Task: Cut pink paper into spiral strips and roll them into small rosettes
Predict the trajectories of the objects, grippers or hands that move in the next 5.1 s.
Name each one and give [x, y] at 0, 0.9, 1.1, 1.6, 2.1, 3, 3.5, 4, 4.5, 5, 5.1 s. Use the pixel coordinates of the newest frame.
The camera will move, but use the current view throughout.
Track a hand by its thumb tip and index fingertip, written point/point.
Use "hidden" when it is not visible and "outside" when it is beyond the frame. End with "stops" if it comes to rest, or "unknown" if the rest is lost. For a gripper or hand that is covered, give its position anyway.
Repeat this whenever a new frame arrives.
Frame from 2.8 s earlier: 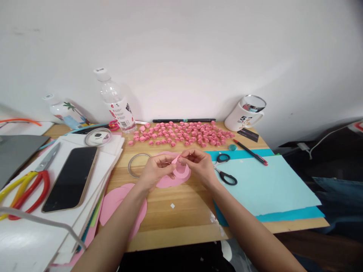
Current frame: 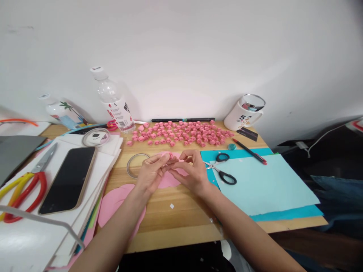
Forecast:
left hand: [171, 155]/[171, 156] [172, 156]/[171, 153] [173, 158]/[173, 154] [175, 159]/[176, 156] [178, 162]/[177, 158] [180, 164]/[179, 162] [181, 166]/[175, 160] [174, 158]/[172, 161] [175, 158]/[174, 160] [174, 159]/[173, 157] [173, 158]/[172, 157]
right hand: [173, 169]/[170, 167] [181, 160]/[175, 161] [180, 157]/[178, 158] [176, 162]/[177, 156] [176, 159]/[176, 156] [178, 160]/[179, 157] [176, 161]/[178, 160] [173, 168]/[176, 168] [175, 165]/[173, 165] [175, 161]/[176, 162] [174, 162]/[176, 162]

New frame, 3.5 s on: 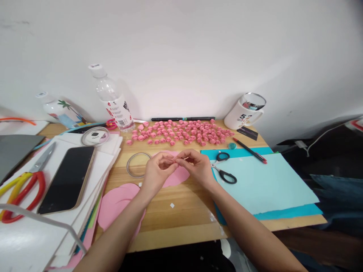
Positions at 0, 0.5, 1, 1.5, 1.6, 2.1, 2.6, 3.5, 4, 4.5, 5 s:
pink paper spiral rosette: [175, 159] [173, 159] [173, 159] [173, 159] [173, 159] [175, 159] [173, 158] [174, 157] [174, 159] [177, 160] [131, 137]
left hand: [181, 165]/[176, 159] [174, 157]/[172, 160] [176, 158]/[174, 159] [174, 158]/[173, 156] [174, 157]/[172, 156] [175, 159]/[174, 155] [173, 156]/[171, 154] [174, 157]/[173, 157] [174, 158]/[171, 159] [180, 163]/[180, 164] [130, 138]/[130, 138]
right hand: [177, 160]/[178, 160] [174, 167]/[176, 167] [176, 164]/[173, 164] [176, 160]/[176, 161] [174, 161]/[176, 161] [176, 158]/[176, 159] [177, 163]/[172, 164] [176, 159]/[176, 160] [175, 162]/[176, 161] [178, 162]/[179, 160] [169, 166]/[165, 167]

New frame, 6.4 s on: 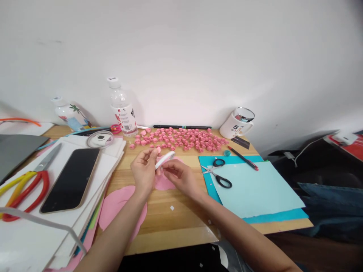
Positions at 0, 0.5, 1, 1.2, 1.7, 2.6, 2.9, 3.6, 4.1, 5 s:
pink paper spiral rosette: [158, 150] [169, 154] [172, 156] [170, 155] [163, 152] [167, 157] [168, 156] [169, 156] [167, 156] [160, 153]
thin white tape roll: [164, 160] [173, 162] [174, 163] [173, 160] [169, 165] [171, 164] [170, 163] [169, 160] [168, 161] [166, 161]
left hand: [160, 149]/[158, 152] [170, 154]/[168, 156] [173, 159]/[172, 160] [170, 157]/[168, 158] [163, 153]/[161, 154] [166, 160]/[166, 158] [166, 161]/[165, 158] [166, 163]/[167, 159] [164, 160]/[165, 157] [160, 156]/[158, 155]
right hand: [165, 172]/[162, 168] [175, 164]/[175, 163] [177, 161]/[174, 164] [170, 170]/[173, 168] [175, 167]/[171, 161] [169, 171]/[172, 171] [172, 170]/[175, 162] [172, 169]/[177, 160] [173, 167]/[175, 169] [226, 176]/[213, 168]

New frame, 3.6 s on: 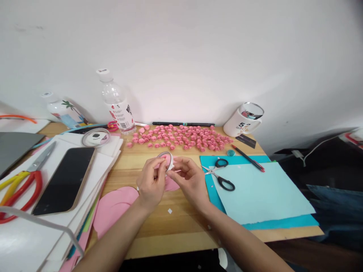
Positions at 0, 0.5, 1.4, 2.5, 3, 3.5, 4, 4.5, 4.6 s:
pink paper spiral rosette: [166, 158] [164, 158] [157, 154] [157, 155] [156, 154] [172, 162] [175, 164] stops
thin white tape roll: [166, 162] [165, 163] [163, 164] [164, 165] [161, 165] [165, 185] stops
black-handled scissors: [218, 174] [218, 174] [219, 175] [175, 189] [208, 165] [215, 177] [211, 178] stops
left hand: [163, 165]/[164, 161] [160, 163]/[162, 160] [156, 158]/[155, 157] [156, 159]/[156, 157] [155, 160]/[156, 157] [173, 163]/[173, 164] [177, 163]/[175, 165] stops
right hand: [169, 172]/[175, 163] [170, 171]/[172, 172] [229, 178]/[214, 169] [183, 187]/[173, 169] [213, 164]/[206, 151] [220, 170]/[209, 167] [205, 172]/[203, 172] [203, 171]/[206, 173] [203, 170]/[206, 173]

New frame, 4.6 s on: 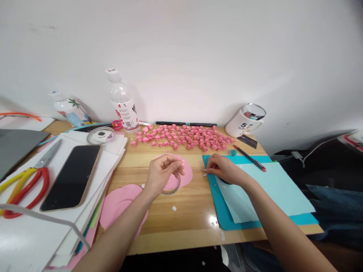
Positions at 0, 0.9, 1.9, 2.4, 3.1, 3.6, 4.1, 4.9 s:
pink paper spiral rosette: [182, 162] [183, 161] [185, 164] [185, 164] [185, 163] [184, 160] [181, 158] [178, 155]
left hand: [184, 162]/[182, 164] [184, 162]/[182, 163] [185, 165]/[185, 167] [186, 165]/[185, 167] [186, 164]/[185, 166] [183, 163]/[183, 161] [180, 160]/[181, 158] [177, 159]/[177, 157]
right hand: [206, 169]/[209, 172] [207, 167]/[207, 169] [206, 168]/[208, 171] [207, 166]/[205, 169] [207, 167]/[210, 173] [199, 160]/[196, 162] [187, 164]/[187, 172] [181, 161]/[176, 163]

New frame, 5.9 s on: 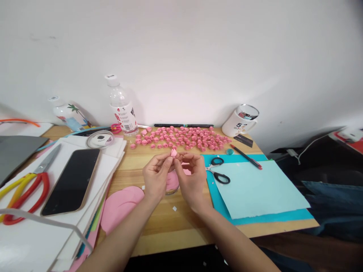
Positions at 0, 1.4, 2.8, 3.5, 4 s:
pink paper spiral rosette: [174, 153] [176, 155] [182, 159] [181, 159] [179, 161]
left hand: [173, 157]/[172, 154] [173, 157]/[176, 155] [181, 165]/[183, 162] [182, 163]/[182, 160] [176, 164]/[181, 161]
right hand: [177, 160]/[182, 159] [181, 165]/[177, 164] [185, 160]/[187, 157] [184, 162]/[183, 159] [182, 163]/[181, 159]

